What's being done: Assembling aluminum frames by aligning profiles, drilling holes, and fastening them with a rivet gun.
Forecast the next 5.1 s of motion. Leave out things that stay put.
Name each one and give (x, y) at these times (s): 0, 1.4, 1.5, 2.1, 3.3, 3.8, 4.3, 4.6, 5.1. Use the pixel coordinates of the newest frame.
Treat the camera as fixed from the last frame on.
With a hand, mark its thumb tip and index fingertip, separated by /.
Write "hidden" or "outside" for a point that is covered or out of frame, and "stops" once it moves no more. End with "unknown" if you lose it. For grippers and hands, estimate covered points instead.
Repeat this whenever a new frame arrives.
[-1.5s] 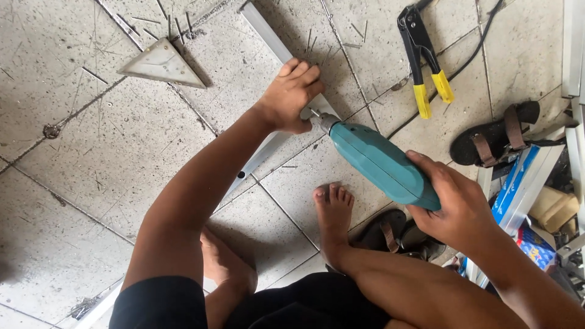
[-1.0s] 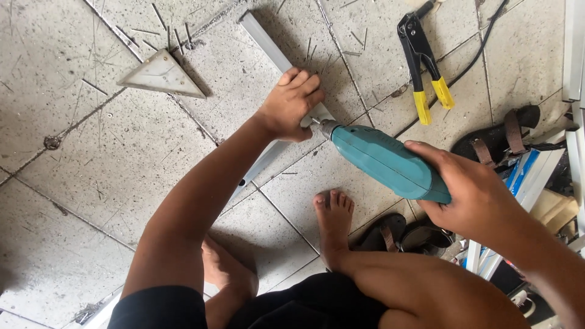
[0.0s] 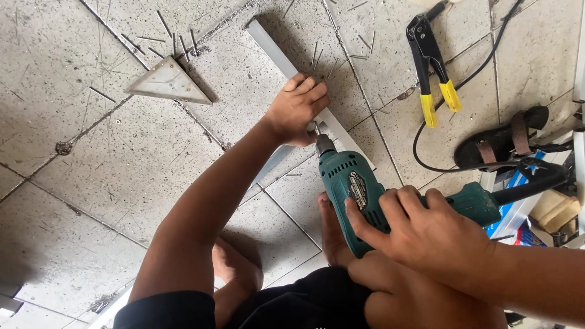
teal electric drill: (361, 201) (354, 192) (353, 197) (447, 184) (446, 173) stops
black rivet gun with yellow grips: (430, 64) (430, 64) (430, 64) (430, 64) (337, 124) (339, 156) (335, 158) (332, 158) (327, 159)
long aluminum frame with two crossbars: (272, 164) (276, 159) (274, 163) (312, 104) (244, 185) stops
small metal rivet: hidden hidden hidden hidden hidden hidden hidden (449, 75) (404, 171)
left hand: (314, 133)/(327, 100) (315, 127)/(329, 96) (315, 128)/(326, 96) (329, 134)/(333, 104) (400, 129)/(384, 117) (382, 158)/(371, 144) (371, 161)/(362, 144) (362, 167)/(355, 147) (359, 170)/(352, 151)
right hand: (401, 214)/(352, 195) (384, 193)/(338, 175) (390, 187)/(339, 171) (435, 194)/(431, 184) outside unknown

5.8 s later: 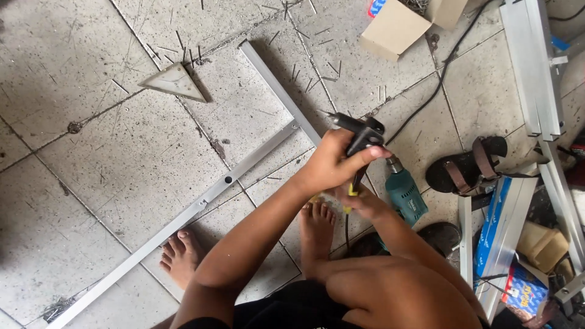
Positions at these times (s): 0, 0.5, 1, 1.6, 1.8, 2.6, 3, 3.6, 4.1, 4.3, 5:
black rivet gun with yellow grips: (361, 151) (319, 165) (331, 157) (328, 157) (331, 153) (340, 154) (339, 156) (340, 149) (355, 129) (415, 97) (388, 79)
long aluminum frame with two crossbars: (218, 189) (257, 159) (256, 155) (256, 158) (256, 158) (229, 179) (229, 179) (229, 179) (229, 179) (229, 179) (135, 239)
left hand: (377, 150)/(367, 152) (295, 138)/(300, 109) (296, 135)/(307, 110) (299, 132)/(310, 110) (297, 131)/(309, 108) (310, 115)/(325, 129) (308, 119)/(321, 130) (300, 113)/(327, 125) (330, 91)/(338, 98) (414, 139)/(410, 108) (156, 244)/(129, 220)
right hand: (347, 203)/(328, 178) (338, 182)/(332, 190) (345, 172)/(341, 176) (342, 172)/(345, 173) (346, 165)/(353, 170) (347, 192)/(361, 190) (351, 197)/(363, 185) (345, 189)/(362, 180) (374, 168)/(383, 170) (422, 143)/(427, 144) (305, 121)/(317, 99)

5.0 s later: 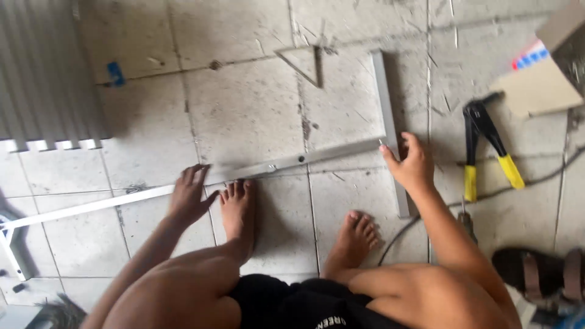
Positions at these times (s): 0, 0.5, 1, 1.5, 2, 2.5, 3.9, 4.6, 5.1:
long aluminum frame with two crossbars: (215, 179) (105, 266) outside outside outside outside outside outside hidden
left hand: (214, 196)/(206, 168) (176, 222)/(165, 214) outside outside outside outside outside outside (213, 224)/(209, 199)
right hand: (383, 149)/(402, 135) (369, 133)/(382, 116) outside outside outside outside outside outside (280, 108)/(287, 92)

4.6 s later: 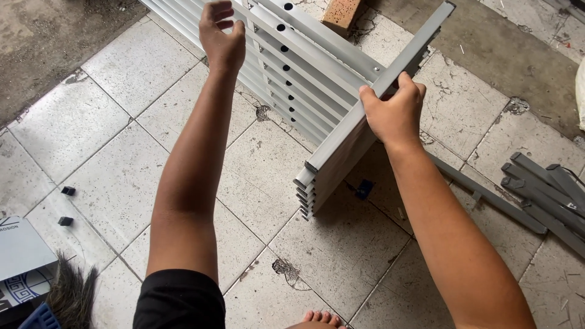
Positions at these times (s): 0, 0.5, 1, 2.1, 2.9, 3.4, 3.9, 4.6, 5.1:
long aluminum frame with blue brace: hidden hidden outside outside outside outside outside (298, 301) (306, 292)
short aluminum crossbar with tab: (483, 194) (483, 194) (483, 194) (483, 194) (483, 194) (483, 194) (483, 194) (483, 194) (502, 254)
left hand: (241, 23)/(231, 4) (281, 323)/(295, 299) outside outside outside outside/(248, 320) outside outside/(351, 320) outside/(350, 319)
right hand: (368, 91)/(379, 90) outside outside outside outside outside outside outside/(505, 323) (466, 261)/(470, 250)

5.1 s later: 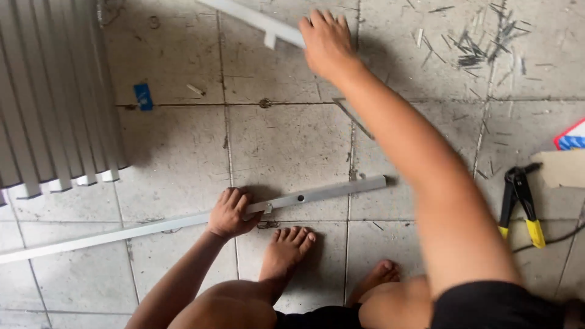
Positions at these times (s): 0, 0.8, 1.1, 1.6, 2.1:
long aluminum frame with blue brace: (174, 224) (245, 211) (242, 212) (292, 224) (361, 216)
short aluminum crossbar with tab: (271, 26) (464, 204) (439, 194) stops
left hand: (260, 209)/(252, 194) (299, 209)/(300, 196) (296, 207)/(299, 196) (341, 217)/(380, 191) (399, 210)/(439, 191)
right hand: (315, 42)/(307, 27) (431, 228)/(457, 219) (420, 224)/(440, 211) (420, 228)/(435, 214) (428, 231)/(440, 215)

